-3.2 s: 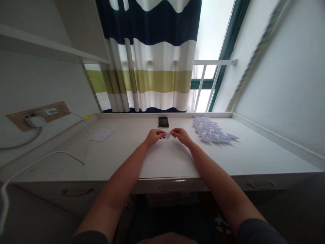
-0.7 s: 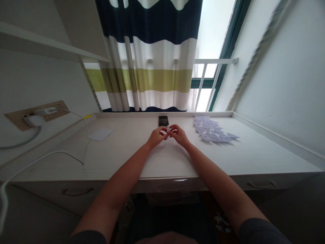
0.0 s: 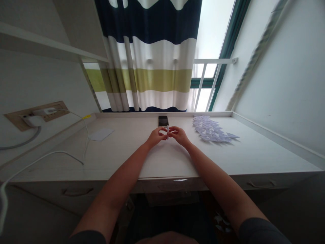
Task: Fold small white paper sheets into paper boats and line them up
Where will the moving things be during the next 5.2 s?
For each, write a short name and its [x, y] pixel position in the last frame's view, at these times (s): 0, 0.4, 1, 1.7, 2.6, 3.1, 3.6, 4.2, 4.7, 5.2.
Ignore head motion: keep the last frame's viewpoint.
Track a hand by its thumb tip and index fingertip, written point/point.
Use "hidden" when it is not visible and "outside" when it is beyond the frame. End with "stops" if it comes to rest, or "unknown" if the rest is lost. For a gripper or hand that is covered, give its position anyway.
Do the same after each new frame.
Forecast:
left hand: [169, 136]/[168, 132] [169, 135]/[167, 132] [170, 136]/[168, 132] [171, 137]/[170, 133] [170, 133]/[169, 131] [166, 132]/[167, 128] [165, 130]/[166, 127] [169, 132]/[167, 130] [170, 133]/[169, 134] [171, 135]/[169, 135]

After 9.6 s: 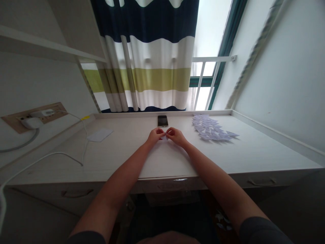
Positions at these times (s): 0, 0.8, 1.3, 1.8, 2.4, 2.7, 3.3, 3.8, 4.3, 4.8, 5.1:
small folded white paper: [165, 136] [166, 132] stops
left hand: [167, 133]/[163, 133] [166, 132]/[165, 130] [166, 130]/[166, 127] [166, 130]/[166, 130] [166, 133]/[166, 131] [166, 130]/[164, 130] [167, 130]/[165, 128] stops
right hand: [166, 135]/[167, 134] [167, 133]/[169, 132] [169, 131]/[170, 129] [168, 132]/[168, 130] [168, 131]/[168, 130] [168, 133]/[168, 131] [168, 131]/[169, 129] stops

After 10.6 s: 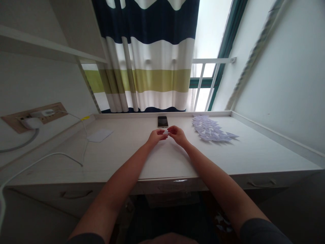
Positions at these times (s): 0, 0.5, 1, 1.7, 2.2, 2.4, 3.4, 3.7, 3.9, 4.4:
left hand: [169, 135]/[167, 132] [169, 135]/[167, 132] [169, 137]/[167, 137] [167, 133]/[166, 133] [162, 127]/[160, 128] [164, 128]/[162, 128] [166, 130]/[164, 129] stops

